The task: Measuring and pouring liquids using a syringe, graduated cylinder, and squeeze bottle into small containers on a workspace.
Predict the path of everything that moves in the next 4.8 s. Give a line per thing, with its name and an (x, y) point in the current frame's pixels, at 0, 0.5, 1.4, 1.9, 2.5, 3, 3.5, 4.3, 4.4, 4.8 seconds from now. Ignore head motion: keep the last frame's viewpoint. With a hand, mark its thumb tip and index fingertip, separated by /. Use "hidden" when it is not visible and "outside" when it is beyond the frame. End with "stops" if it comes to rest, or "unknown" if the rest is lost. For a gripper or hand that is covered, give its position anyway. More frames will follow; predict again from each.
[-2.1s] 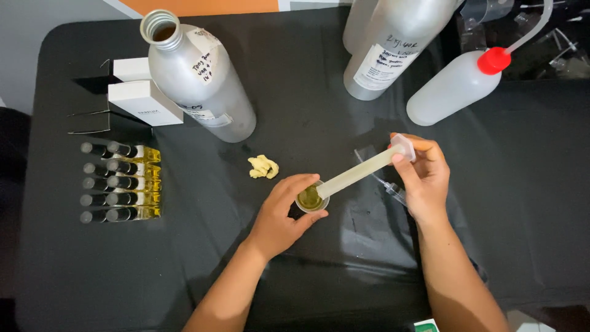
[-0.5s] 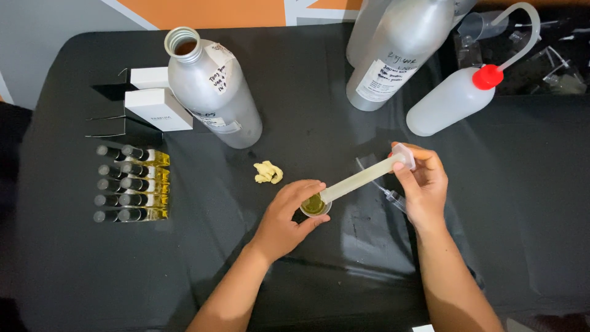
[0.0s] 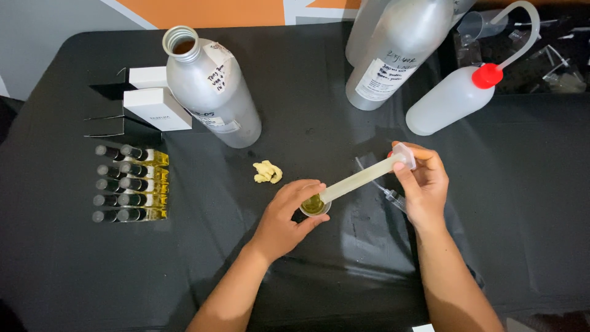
clear plastic graduated cylinder: (366, 175) (365, 175) (366, 176) (367, 176) (369, 178) (369, 178) (367, 182) (367, 177) (378, 179) (372, 176)
left hand: (328, 215)/(325, 184) (328, 216)/(325, 183) (327, 215)/(322, 181) (329, 215)/(321, 181) (328, 216)/(321, 180) (326, 216)/(330, 188) (325, 216)/(306, 174) (325, 216)/(325, 183) (325, 217)/(313, 176) (323, 216)/(304, 176)
right hand: (396, 163)/(405, 151) (396, 161)/(405, 151) (397, 163)/(407, 152) (396, 165)/(406, 152) (400, 165)/(411, 155) (398, 165)/(409, 155) (398, 165)/(408, 156) (404, 161)/(414, 163) (413, 160)/(420, 162) (412, 158)/(420, 162)

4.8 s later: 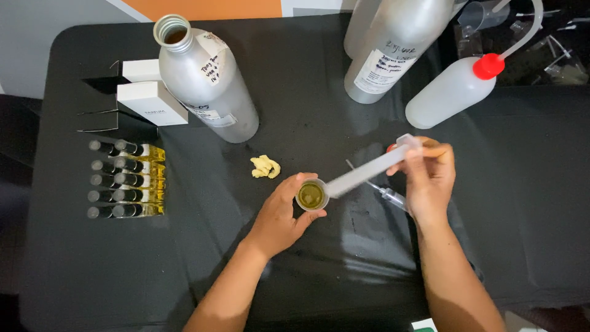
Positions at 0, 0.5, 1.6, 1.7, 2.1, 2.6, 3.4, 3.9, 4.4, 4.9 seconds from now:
left hand: (321, 210)/(302, 169) (322, 210)/(305, 169) (321, 210)/(309, 172) (323, 211)/(308, 173) (321, 210)/(326, 183) (322, 210)/(303, 172) (321, 210)/(323, 184) (322, 209)/(298, 166) (320, 207)/(294, 167) (322, 214)/(303, 166)
right hand: (412, 150)/(419, 154) (408, 150)/(415, 155) (407, 150)/(412, 155) (402, 152)/(409, 157) (399, 152)/(408, 157) (401, 153)/(409, 157) (397, 152)/(405, 156) (405, 150)/(410, 155) (397, 152)/(405, 155) (404, 150)/(410, 154)

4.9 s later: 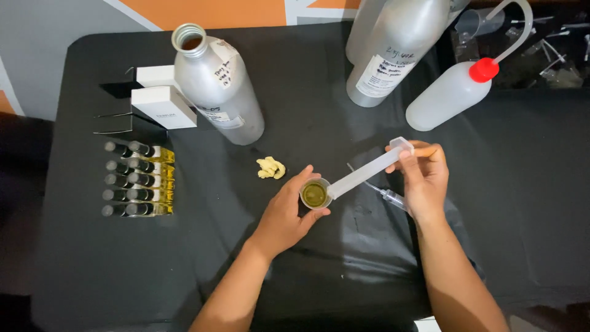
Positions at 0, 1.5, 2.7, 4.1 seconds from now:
clear plastic graduated cylinder: (370, 170) (419, 246) (441, 169) (441, 169)
left hand: (327, 212)/(308, 167) (324, 212)/(311, 170) (288, 194)/(304, 181) (271, 177)/(268, 157)
right hand: (405, 151)/(411, 155) (372, 244)/(370, 226) (424, 201)/(448, 182) (334, 231)/(342, 181)

